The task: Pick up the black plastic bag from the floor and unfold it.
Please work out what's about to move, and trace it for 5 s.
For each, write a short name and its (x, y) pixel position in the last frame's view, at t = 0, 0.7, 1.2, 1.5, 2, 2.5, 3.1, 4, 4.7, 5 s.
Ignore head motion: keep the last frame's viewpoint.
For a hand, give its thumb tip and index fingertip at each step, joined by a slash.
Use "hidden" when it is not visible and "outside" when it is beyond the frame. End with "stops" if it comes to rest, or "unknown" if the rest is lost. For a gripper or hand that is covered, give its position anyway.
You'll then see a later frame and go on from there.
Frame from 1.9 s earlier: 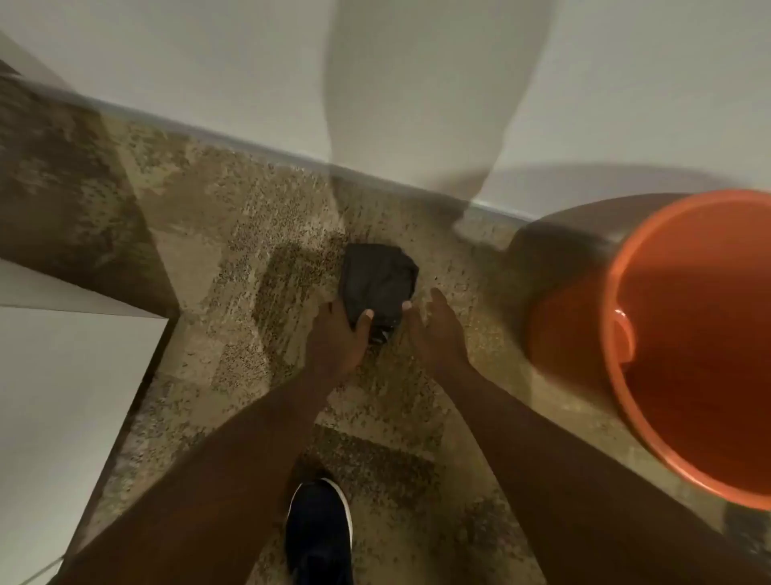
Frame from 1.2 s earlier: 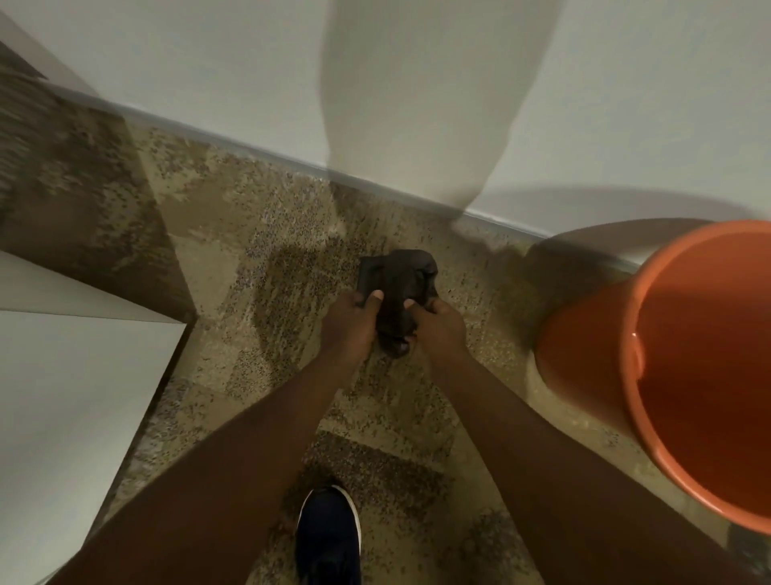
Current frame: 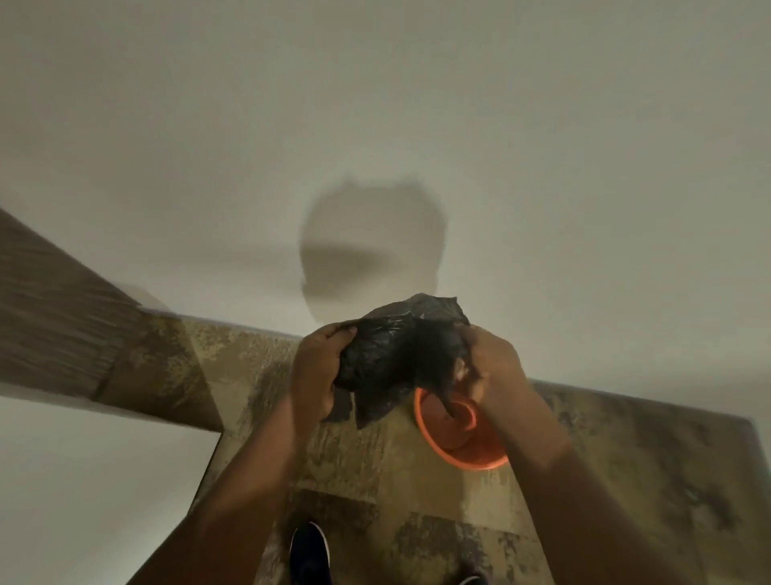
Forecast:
black plastic bag: (401, 352) (604, 342) outside (719, 218) outside outside (724, 106) outside outside (653, 215)
left hand: (353, 331)/(362, 331) (529, 232)/(463, 186) (668, 254)/(645, 239) (589, 156)/(576, 143) outside outside outside outside unknown
right hand: (450, 328)/(448, 335) (676, 248)/(661, 281) outside outside outside outside outside unknown

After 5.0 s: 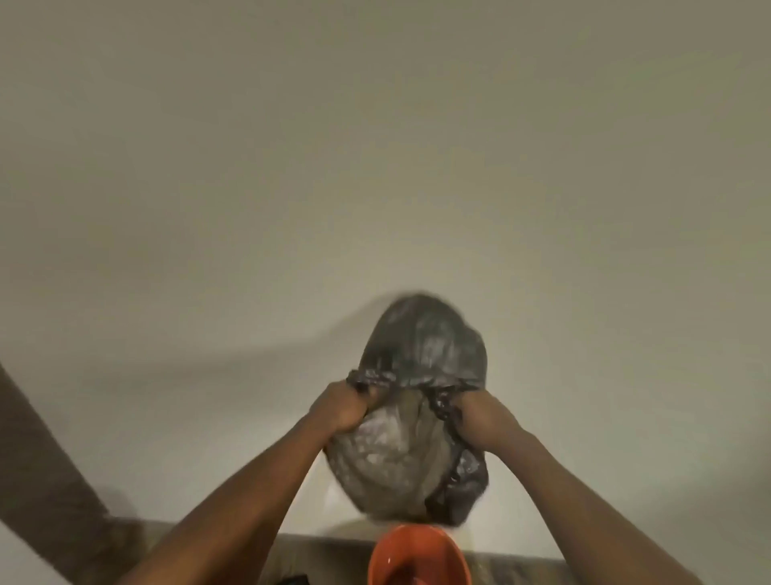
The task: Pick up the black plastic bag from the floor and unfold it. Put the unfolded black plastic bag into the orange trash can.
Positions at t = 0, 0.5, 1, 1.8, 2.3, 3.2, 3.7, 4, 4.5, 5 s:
black plastic bag: (412, 404) (412, 309) (387, 428) (425, 451) (382, 465) (419, 427) (424, 472) (435, 503) (427, 524) (414, 539)
left hand: (367, 390)/(362, 392) (328, 351)/(335, 335) (311, 415)/(311, 434) (341, 356)/(353, 354) (311, 381)/(314, 390) (368, 377)/(378, 382) (367, 440)/(379, 433) (366, 490)/(372, 505) (405, 505)/(385, 515) (382, 501)/(381, 515)
right hand: (456, 409)/(449, 408) (461, 368)/(451, 352) (470, 366)/(459, 359) (467, 404)/(466, 410) (475, 411)/(471, 414) (503, 398)/(506, 442) (495, 470)/(485, 462) (464, 461)/(459, 473) (435, 483)/(423, 491) (447, 491)/(434, 500)

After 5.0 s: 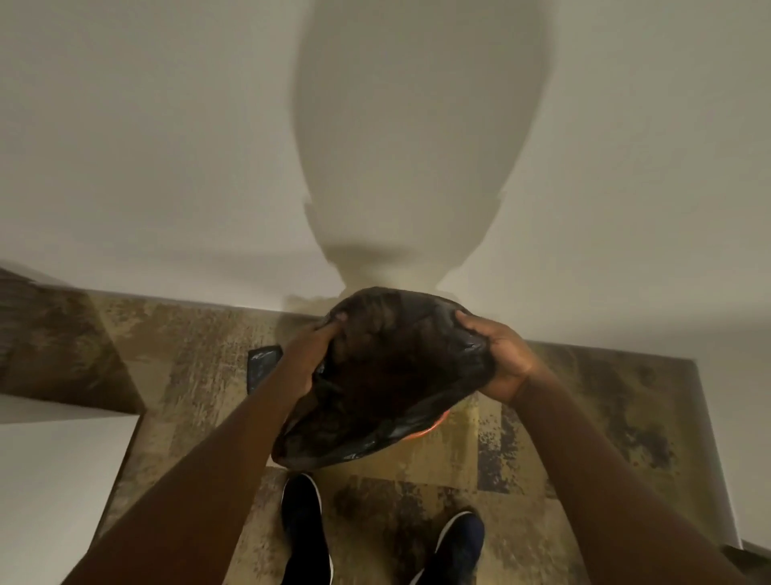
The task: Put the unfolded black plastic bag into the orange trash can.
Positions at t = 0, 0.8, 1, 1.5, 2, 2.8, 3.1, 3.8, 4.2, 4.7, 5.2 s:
black plastic bag: (388, 374) (415, 390) (405, 384) (393, 359) (393, 352) (395, 362) (397, 372) (403, 373) (398, 371) (397, 379) (395, 382)
left hand: (344, 314)/(343, 331) (390, 335)/(396, 345) (375, 333)/(369, 344) (350, 322)/(351, 325) (351, 316)/(349, 322) (339, 370)/(340, 368) (333, 397)/(332, 393) (345, 397)/(342, 402) (348, 413)/(348, 412) (344, 413)/(353, 411) (336, 406)/(354, 398)
right hand: (451, 319)/(427, 325) (470, 359)/(457, 361) (461, 342)/(451, 348) (449, 322)/(448, 328) (445, 318)/(448, 322) (455, 367)/(453, 367) (460, 379)/(459, 379) (460, 389)/(459, 404) (455, 408)/(454, 407) (448, 414)/(446, 410) (446, 417)/(446, 415)

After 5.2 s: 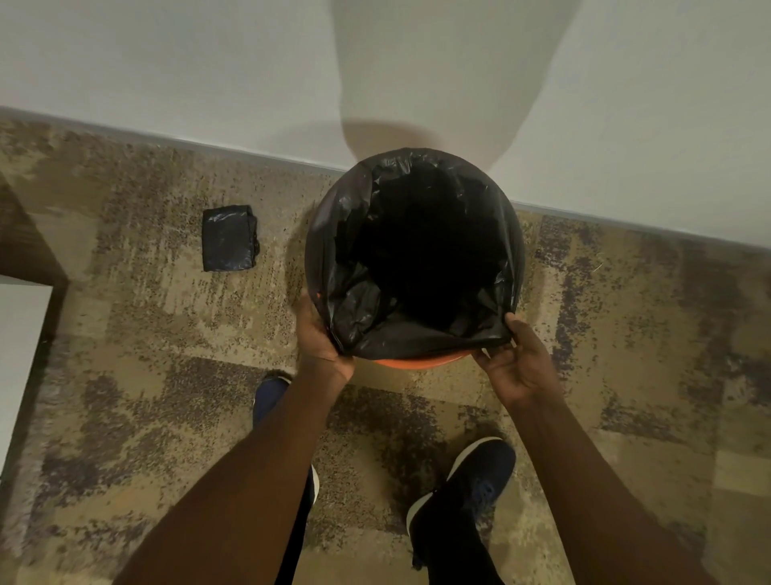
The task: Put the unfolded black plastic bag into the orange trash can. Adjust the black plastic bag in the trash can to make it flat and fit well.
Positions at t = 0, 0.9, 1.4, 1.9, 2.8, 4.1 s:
black plastic bag: (416, 257) (414, 250) (412, 253) (408, 245) (409, 250) (404, 243)
left hand: (316, 288)/(348, 278) (305, 265)/(325, 276) (334, 329)/(338, 324) (361, 318)/(368, 332) (343, 322)/(359, 321) (293, 197)/(323, 211)
right hand: (498, 318)/(497, 314) (464, 331)/(456, 325) (454, 344)/(453, 339) (423, 350)/(430, 331) (406, 357)/(411, 336) (513, 249)/(496, 257)

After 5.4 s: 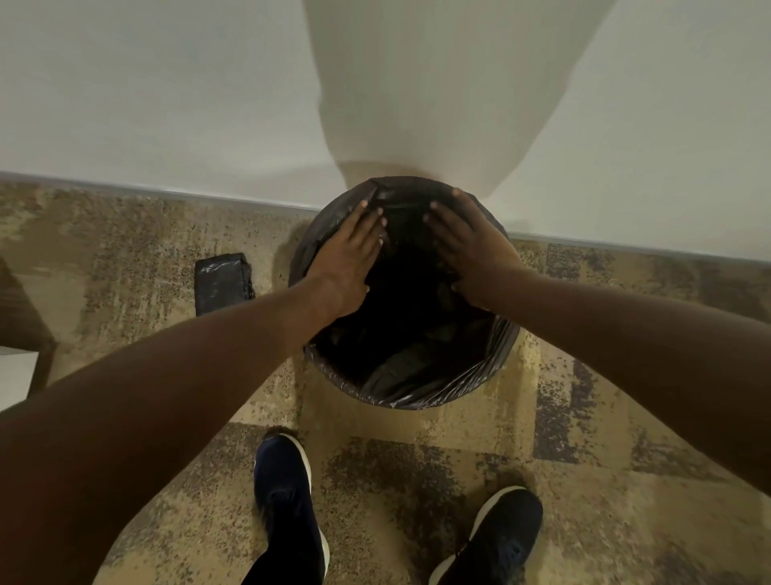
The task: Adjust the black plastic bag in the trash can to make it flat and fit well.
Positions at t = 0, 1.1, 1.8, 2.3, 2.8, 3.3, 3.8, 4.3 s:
black plastic bag: (407, 296) (404, 305) (562, 342) hidden outside outside outside outside
orange trash can: (407, 296) (403, 305) (547, 337) outside outside outside outside outside
left hand: (376, 283)/(387, 228) (317, 292)/(306, 295) (397, 264)/(380, 247) unknown
right hand: (448, 287)/(428, 236) (499, 314)/(503, 303) outside/(754, 346) unknown

